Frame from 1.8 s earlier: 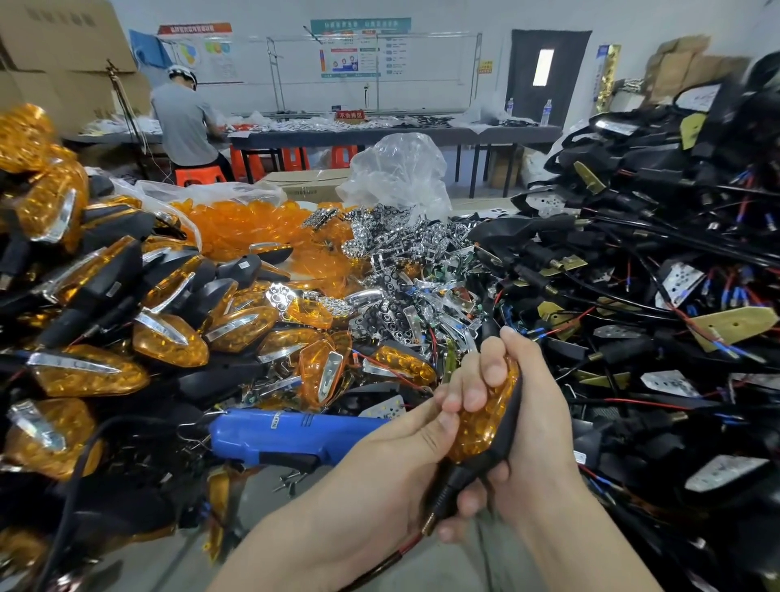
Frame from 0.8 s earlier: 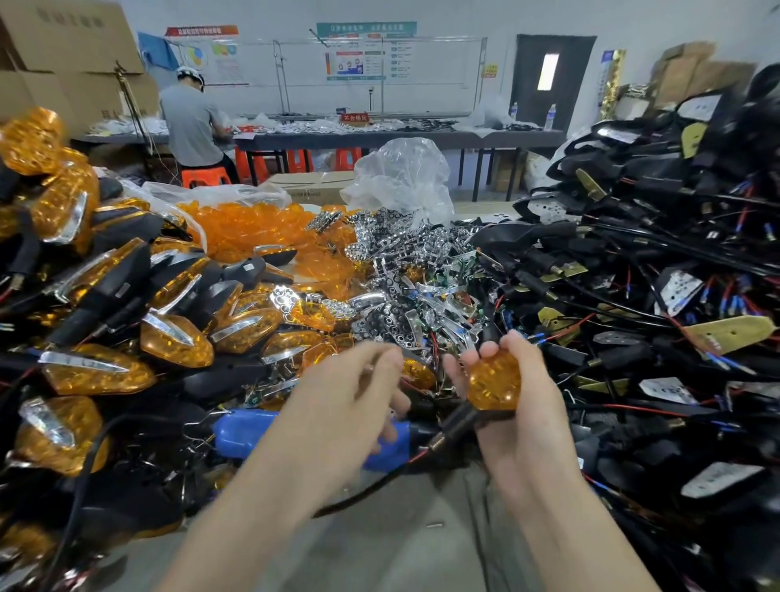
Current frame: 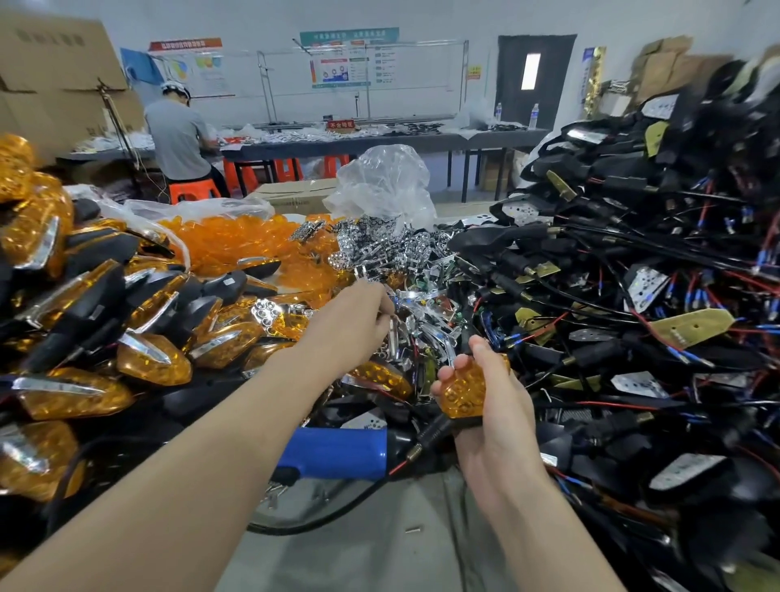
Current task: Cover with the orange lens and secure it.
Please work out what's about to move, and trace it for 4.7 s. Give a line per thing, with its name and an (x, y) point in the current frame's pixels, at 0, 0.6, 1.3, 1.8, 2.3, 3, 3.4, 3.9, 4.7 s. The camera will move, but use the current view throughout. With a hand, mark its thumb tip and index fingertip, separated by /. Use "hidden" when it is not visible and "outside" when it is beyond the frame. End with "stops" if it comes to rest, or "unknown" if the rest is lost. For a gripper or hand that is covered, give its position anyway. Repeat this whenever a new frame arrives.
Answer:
black turn signal with orange lens: (467, 393) (429, 407) (445, 396) (456, 389) (456, 392) (443, 394) (444, 400) (455, 410) (451, 407)
chrome reflective strip: (392, 327) (377, 358) (410, 362) (435, 365) (440, 367) (419, 368) (432, 362) (445, 370) (442, 372)
left hand: (384, 308)/(388, 309) (351, 339)/(353, 334) (404, 367)/(411, 362) (430, 386)/(436, 363) (436, 390)/(442, 373) (418, 379)/(415, 383) (418, 379)/(410, 395) (427, 402)/(437, 391) (437, 387)/(451, 372)
right hand: (466, 339)/(461, 339) (404, 350)/(404, 347) (416, 349)/(429, 346) (492, 322)/(452, 347) (494, 321)/(443, 347) (478, 319)/(426, 351) (470, 317)/(432, 350) (463, 331)/(446, 357) (470, 327)/(443, 353)

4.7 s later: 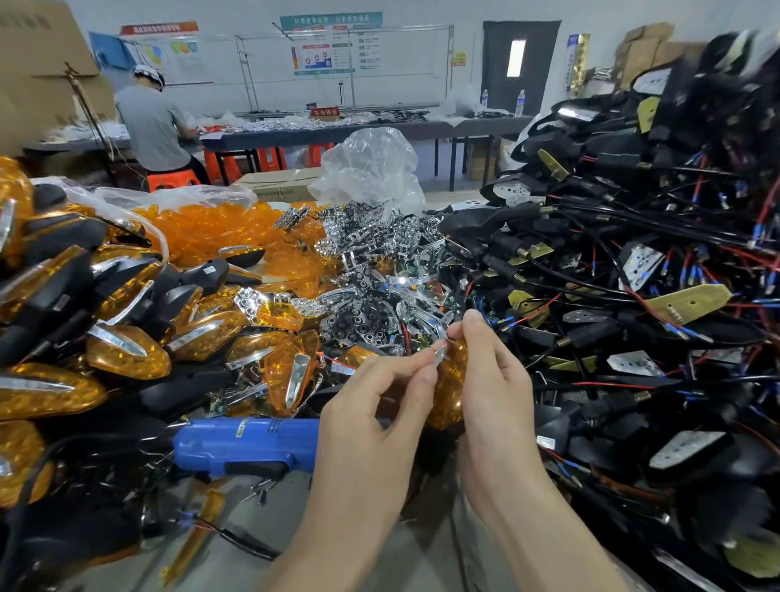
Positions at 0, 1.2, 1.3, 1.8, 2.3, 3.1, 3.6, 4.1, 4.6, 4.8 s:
black turn signal with orange lens: (447, 392) (453, 390) (454, 390) (445, 391) (445, 393) (458, 394) (456, 396) (442, 377) (468, 386) (469, 389)
chrome reflective strip: (438, 355) (438, 357) (438, 356) (434, 356) (439, 359) (457, 366) (455, 365) (421, 348) (448, 362) (448, 365)
left hand: (432, 372)/(446, 356) (427, 371)/(447, 339) (426, 371)/(449, 345) (427, 369)/(442, 337) (433, 374)/(446, 351) (451, 382)/(462, 351) (452, 384)/(462, 352) (415, 360)/(432, 331) (442, 379)/(452, 369) (444, 382)/(455, 372)
right hand: (465, 308)/(438, 336) (472, 308)/(446, 337) (471, 309)/(444, 337) (471, 306)/(434, 338) (479, 317)/(441, 348) (494, 330)/(456, 348) (484, 333)/(457, 358) (465, 304)/(424, 319) (480, 309)/(464, 343) (478, 313)/(465, 343)

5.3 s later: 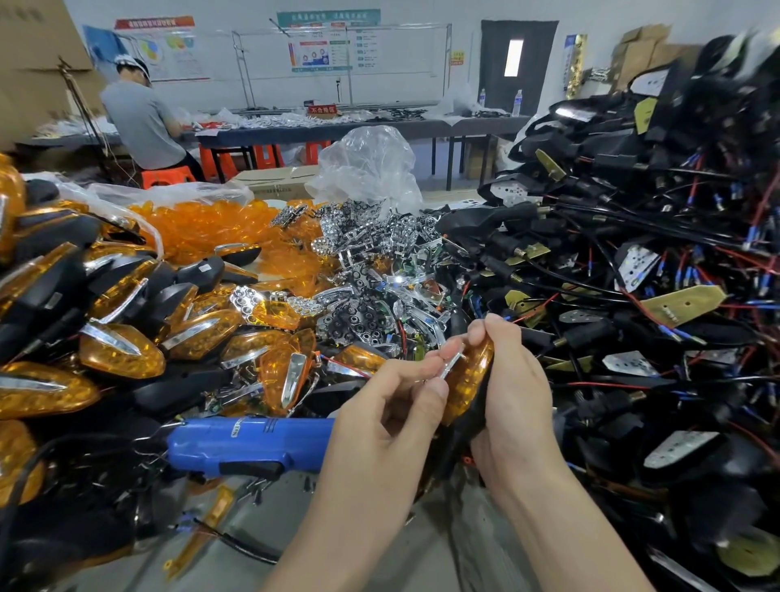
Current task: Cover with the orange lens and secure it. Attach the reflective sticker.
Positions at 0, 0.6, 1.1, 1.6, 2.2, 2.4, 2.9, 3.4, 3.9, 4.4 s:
black turn signal with orange lens: (467, 389) (470, 392) (485, 391) (489, 393) (490, 391) (491, 390) (454, 359) (467, 369) (469, 375) (490, 397)
chrome reflective strip: (450, 365) (451, 371) (468, 375) (470, 382) (472, 384) (472, 383) hidden hidden hidden hidden
left hand: (446, 383)/(459, 371) (448, 390)/(460, 377) (459, 395)/(482, 367) (459, 395)/(482, 357) (491, 462)/(483, 383) (484, 456)/(476, 379) (451, 394)/(447, 365) (443, 382)/(438, 449) (386, 326)/(393, 323) (379, 506)/(387, 498)
right hand: (478, 313)/(470, 344) (473, 321)/(468, 348) (486, 318)/(488, 344) (488, 319)/(494, 345) (494, 325)/(505, 346) (495, 326)/(504, 346) (459, 296)/(452, 313) (455, 312)/(457, 332) (461, 323)/(460, 331) (475, 318)/(464, 337)

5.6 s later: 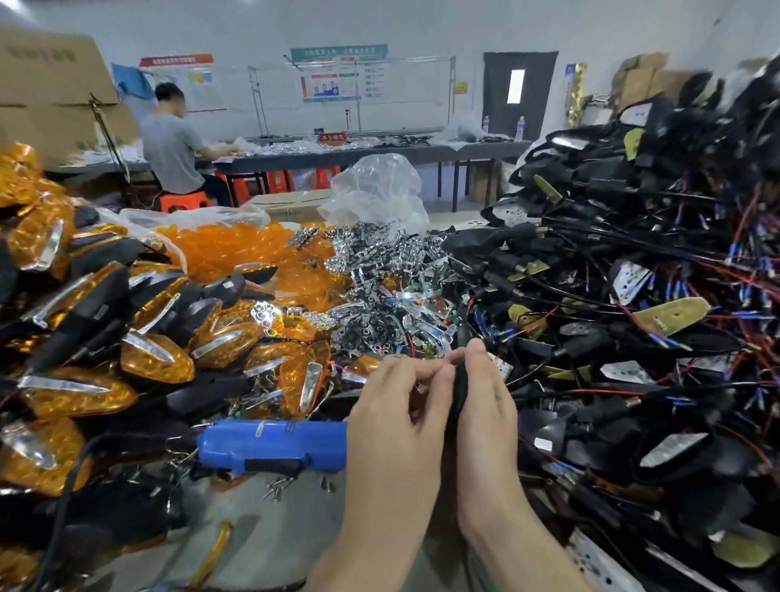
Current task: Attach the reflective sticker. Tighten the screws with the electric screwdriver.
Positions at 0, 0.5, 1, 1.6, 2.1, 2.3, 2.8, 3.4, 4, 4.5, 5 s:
black turn signal with orange lens: (457, 397) (457, 398) (434, 430) (428, 435) (439, 416) (435, 421) (436, 419) (429, 422) (417, 427) (476, 394) (402, 342)
blue electric screwdriver: (310, 447) (310, 447) (310, 447) (310, 420) (216, 346) (223, 353) (225, 357) (231, 360) (240, 370) (231, 411) (340, 427)
left hand: (452, 367)/(464, 371) (398, 384)/(406, 356) (298, 447)/(307, 469) (324, 378)/(319, 405) (219, 294)/(217, 307) (229, 302)/(224, 310) (225, 307)/(221, 315) (239, 311)/(239, 320) (232, 315)/(234, 327) (206, 363)/(218, 380) (310, 406)/(327, 423)
right hand: (464, 338)/(431, 367) (479, 337)/(450, 363) (423, 352)/(406, 392) (407, 366)/(399, 409) (442, 342)/(425, 375) (438, 346)/(422, 376) (441, 349)/(425, 382) (437, 352)/(421, 389) (436, 354)/(415, 383) (501, 334)/(474, 359) (432, 263)/(400, 296)

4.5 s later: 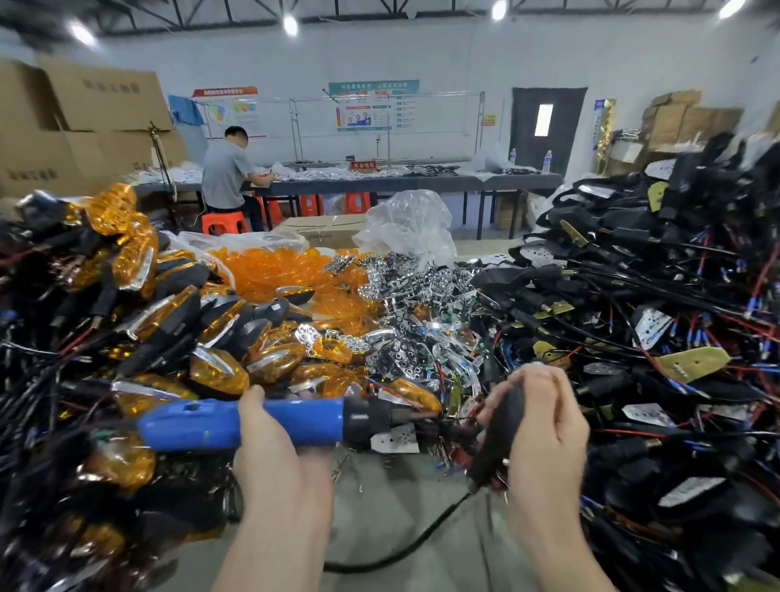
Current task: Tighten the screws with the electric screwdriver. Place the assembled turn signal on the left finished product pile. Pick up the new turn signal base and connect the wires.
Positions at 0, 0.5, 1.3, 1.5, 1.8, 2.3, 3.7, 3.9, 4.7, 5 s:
black turn signal with orange lens: (502, 422) (438, 371) (138, 231) (179, 258) (179, 258) hidden hidden hidden hidden hidden
blue electric screwdriver: (274, 422) (367, 447) (366, 464) stops
black turn signal base with circuit board and wires: hidden hidden hidden hidden hidden hidden (515, 259) (517, 307) (485, 384) (481, 392)
left hand: (267, 378)/(275, 394) (354, 422)/(370, 438) (121, 229)/(121, 240) (140, 292)/(134, 265) (154, 283)/(137, 271) (396, 336)/(395, 322) (397, 310)/(402, 298) (462, 319)/(467, 315) (397, 402)/(402, 391) (406, 412)/(412, 394)
right hand: (527, 370)/(502, 390) (469, 305)/(440, 332) (277, 222)/(298, 227) (312, 281)/(329, 273) (363, 304)/(365, 293) (466, 320)/(458, 310) (527, 220)/(498, 238) (543, 280)/(506, 277) (485, 357)/(496, 346) (493, 352)/(484, 360)

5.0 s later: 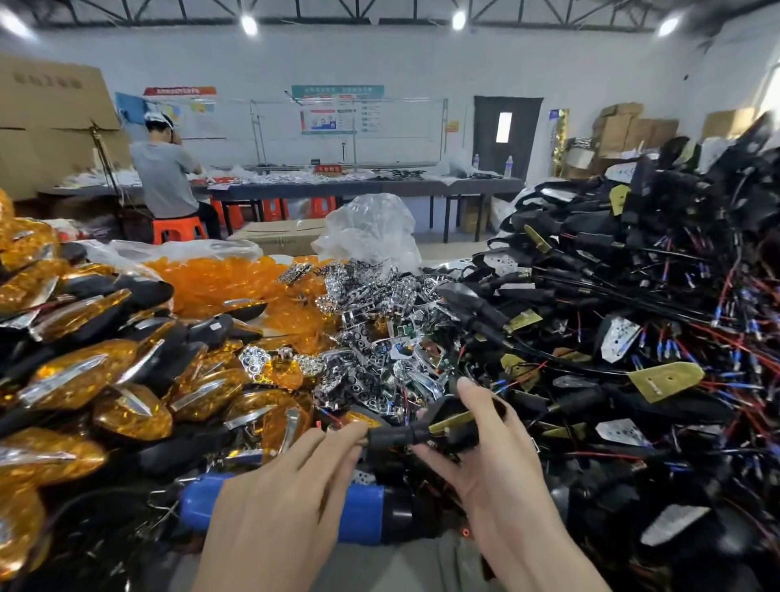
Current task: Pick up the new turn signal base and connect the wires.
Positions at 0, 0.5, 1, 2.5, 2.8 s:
black turn signal base with circuit board and wires: (446, 425) (416, 438) (417, 449) (446, 420) (494, 411)
left hand: (358, 457)/(367, 431) (307, 438)/(324, 451) (353, 470)/(354, 432) (382, 481)/(384, 440) (377, 479)/(387, 478)
right hand: (458, 377)/(449, 384) (421, 408)/(418, 393) (422, 419)/(418, 421) (455, 397)/(439, 386) (507, 387)/(500, 374)

